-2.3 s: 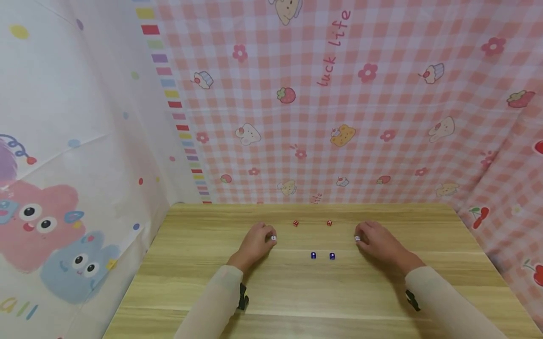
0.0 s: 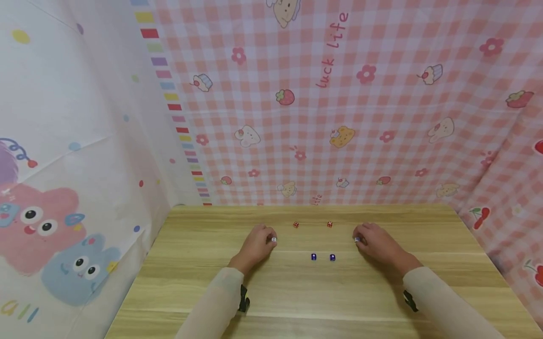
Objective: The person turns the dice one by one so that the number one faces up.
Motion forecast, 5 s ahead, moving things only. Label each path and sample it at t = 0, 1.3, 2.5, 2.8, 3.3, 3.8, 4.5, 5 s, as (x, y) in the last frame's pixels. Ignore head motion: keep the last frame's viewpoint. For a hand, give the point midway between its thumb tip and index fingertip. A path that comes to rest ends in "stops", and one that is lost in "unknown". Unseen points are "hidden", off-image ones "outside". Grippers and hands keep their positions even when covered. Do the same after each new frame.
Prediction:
white die: (357, 239) (358, 239) (358, 239) (358, 240) (357, 240) (357, 240) (358, 244) (353, 252)
right hand: (350, 237) (351, 238) (351, 238) (352, 238) (350, 237) (350, 238) (350, 241) (346, 250)

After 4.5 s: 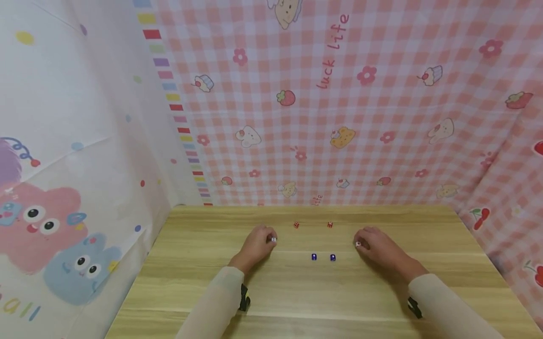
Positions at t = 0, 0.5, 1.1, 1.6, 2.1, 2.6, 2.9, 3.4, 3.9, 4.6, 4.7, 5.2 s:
white die: (358, 244) (354, 252) (350, 257) stops
right hand: (350, 242) (347, 250) (344, 255) (343, 255) (341, 249) (336, 229) (331, 222) stops

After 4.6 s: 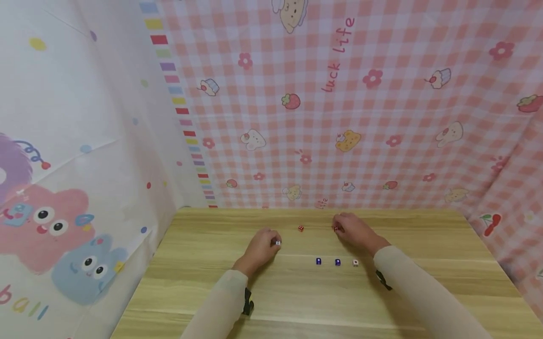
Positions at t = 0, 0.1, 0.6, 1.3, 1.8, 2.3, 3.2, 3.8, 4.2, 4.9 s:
red die: (336, 229) (336, 228) (338, 229) (339, 229) (340, 229) (345, 232) (362, 241) (369, 253) (372, 261) (375, 263)
right hand: (331, 227) (331, 227) (332, 228) (332, 229) (332, 229) (336, 233) (352, 240) (359, 251) (363, 259) (365, 261)

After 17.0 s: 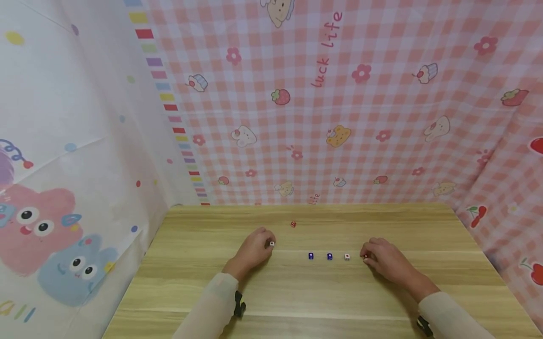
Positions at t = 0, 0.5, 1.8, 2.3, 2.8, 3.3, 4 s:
white die: (272, 244) (283, 250) (293, 256) stops
left hand: (273, 241) (283, 247) (293, 253) (293, 253) (292, 245) (288, 226) (293, 223)

